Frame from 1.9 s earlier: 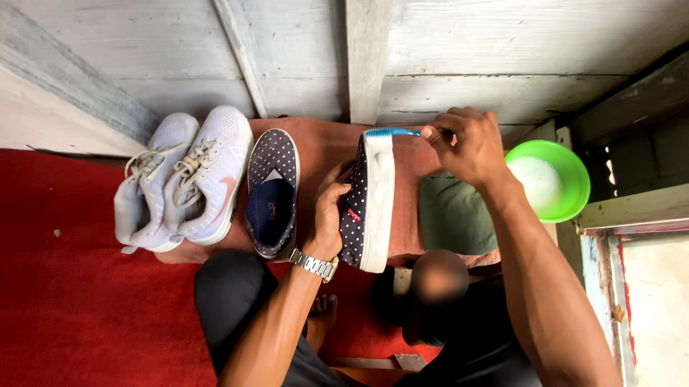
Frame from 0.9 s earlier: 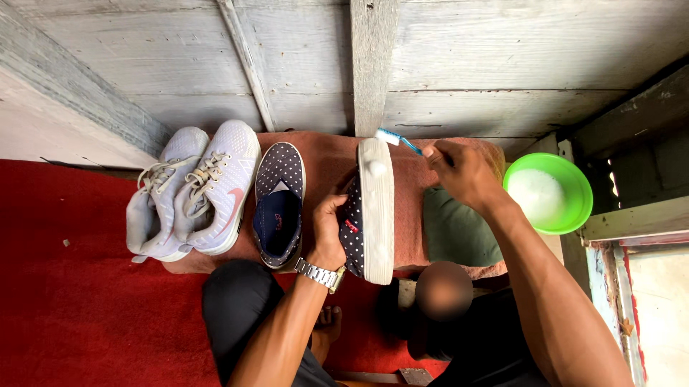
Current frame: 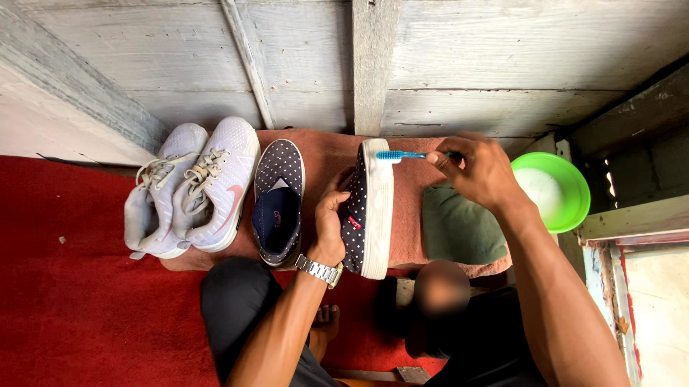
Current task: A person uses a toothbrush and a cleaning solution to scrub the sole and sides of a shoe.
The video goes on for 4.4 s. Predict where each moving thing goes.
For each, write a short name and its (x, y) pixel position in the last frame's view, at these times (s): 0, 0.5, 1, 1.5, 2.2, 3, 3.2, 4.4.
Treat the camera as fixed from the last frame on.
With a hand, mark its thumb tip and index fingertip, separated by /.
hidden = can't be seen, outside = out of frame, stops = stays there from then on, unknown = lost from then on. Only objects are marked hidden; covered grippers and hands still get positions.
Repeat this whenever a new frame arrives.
blue toothbrush: (417, 156) (415, 171) (414, 180) (410, 170) (414, 161) (422, 155) (422, 150) (411, 168)
left hand: (347, 196)/(350, 169) (347, 197)/(349, 169) (353, 199)/(359, 176) (353, 197)/(358, 176) (354, 201)/(360, 173) (358, 205)/(364, 173) (359, 207)/(364, 173) (352, 198)/(358, 175)
right hand: (431, 153)/(439, 160) (428, 169)/(434, 175) (429, 179)/(435, 182) (425, 175)/(430, 179) (428, 161)/(436, 170) (438, 155)/(445, 164) (437, 154)/(443, 164) (425, 166)/(433, 172)

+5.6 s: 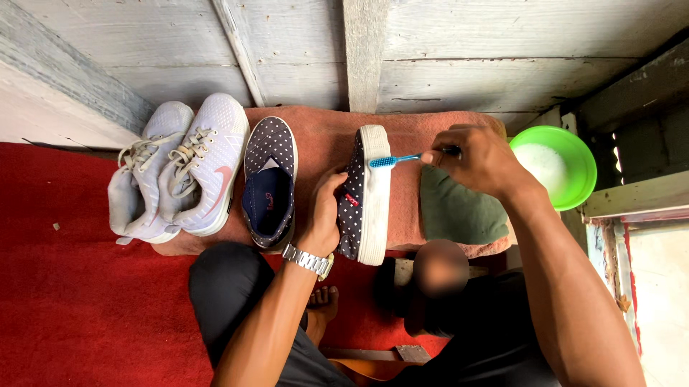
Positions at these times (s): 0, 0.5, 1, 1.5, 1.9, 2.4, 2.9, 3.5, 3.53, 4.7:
blue toothbrush: (411, 157) (406, 189) (416, 166) (407, 189) (410, 186) (411, 182) (406, 206) (415, 184) (412, 190) (412, 213)
left hand: (348, 175)/(352, 166) (354, 172)/(363, 179) (357, 169)/(361, 171) (359, 163)/(361, 163) (356, 162)/(357, 169) (358, 159)/(358, 171) (359, 160)/(358, 172) (359, 161)/(358, 172) (359, 161)/(359, 171) (366, 164)/(367, 163)
right hand: (429, 158)/(433, 160) (421, 188)/(421, 186) (434, 168)/(436, 168) (418, 188)/(419, 183) (425, 187)/(422, 181) (427, 185)/(426, 178) (417, 203)/(410, 198) (431, 186)/(431, 182) (427, 193)/(424, 188) (425, 210)/(412, 206)

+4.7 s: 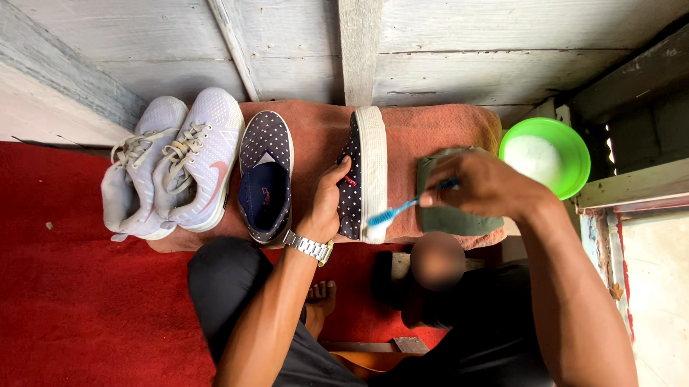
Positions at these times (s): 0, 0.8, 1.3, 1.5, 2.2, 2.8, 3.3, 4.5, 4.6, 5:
navy polka-dot slip-on shoe: (364, 175) (364, 175) (364, 175) (364, 176) (364, 176) (364, 175) (364, 176) (363, 176) (362, 180) (363, 194)
blue toothbrush: (408, 204) (409, 195) (402, 218) (410, 193) (409, 175) (410, 207) (405, 217) (406, 177) (406, 164) (411, 167)
left hand: (362, 157)/(363, 156) (358, 156)/(359, 160) (359, 156)/(360, 160) (359, 155)/(361, 159) (358, 153)/(360, 158) (361, 158)/(364, 159) (358, 160)/(362, 160) (353, 158)/(353, 169) (359, 160)/(358, 170) (363, 175)/(362, 184)
right hand: (421, 201)/(408, 198) (434, 193)/(424, 196) (419, 206)/(414, 214) (434, 188)/(430, 191) (434, 174)/(428, 174) (419, 201)/(408, 197) (417, 212)/(412, 208) (427, 176)/(418, 174) (428, 164)/(425, 164) (436, 168)/(430, 168)

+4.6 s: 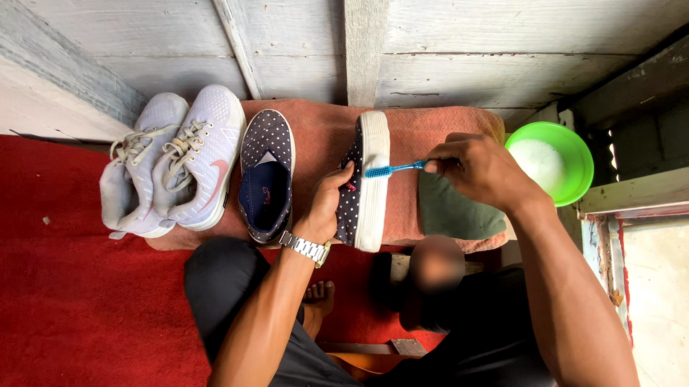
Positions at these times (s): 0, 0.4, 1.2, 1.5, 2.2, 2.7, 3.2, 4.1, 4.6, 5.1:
navy polka-dot slip-on shoe: (364, 182) (365, 196) stops
blue toothbrush: (409, 167) (414, 169) (418, 164) (413, 181) (404, 195) (415, 173) (419, 160) (419, 157) (425, 137) (423, 141)
left hand: (362, 161)/(360, 171) (365, 176)/(364, 185) (368, 173)/(369, 181) stops
right hand: (431, 167)/(428, 166) (439, 170)/(433, 170) (446, 165)/(440, 167) (437, 180)/(428, 178) (426, 191)/(416, 191) (443, 175)/(432, 171) (442, 166)/(437, 167) (444, 165)/(442, 166) (449, 146)/(444, 154) (448, 150)/(448, 156)

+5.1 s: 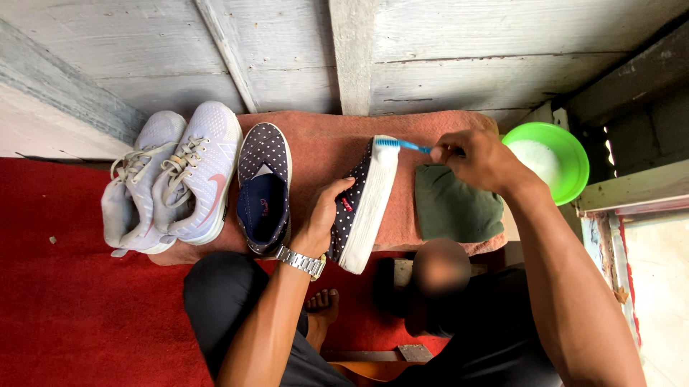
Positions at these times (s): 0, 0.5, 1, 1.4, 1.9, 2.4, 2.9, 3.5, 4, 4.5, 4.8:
blue toothbrush: (417, 147) (412, 160) (416, 146) (417, 141) (414, 153) (416, 148) (419, 146) (409, 150) (401, 155) (411, 142) (408, 140)
left hand: (363, 183)/(365, 192) (364, 183)/(365, 192) (362, 182)/(361, 193) (364, 181)/(362, 192) (363, 181)/(361, 195) (361, 179)/(361, 193) (359, 178)/(357, 190) (350, 176)/(352, 187) stops
right hand: (442, 156)/(441, 161) (439, 169)/(435, 171) (441, 153)/(440, 162) (445, 150)/(440, 157) (429, 156)/(433, 166) (435, 155)/(436, 169) (441, 154)/(442, 164) (427, 156)/(429, 163) (417, 160)/(425, 169) (428, 147)/(433, 157) (428, 145)/(434, 156)

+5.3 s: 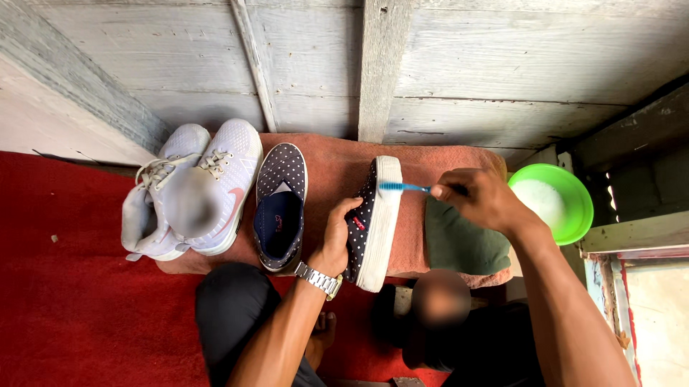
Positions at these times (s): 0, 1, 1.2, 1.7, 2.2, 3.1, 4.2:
blue toothbrush: (420, 188) (423, 180) (415, 202) (420, 187) (419, 187) (416, 197) (421, 166)
right hand: (437, 192)/(443, 200) (443, 187)/(447, 194) (432, 207)/(434, 209) (440, 196)/(441, 200) (436, 190)/(438, 195) (431, 199)/(432, 201) (448, 178)/(440, 190)

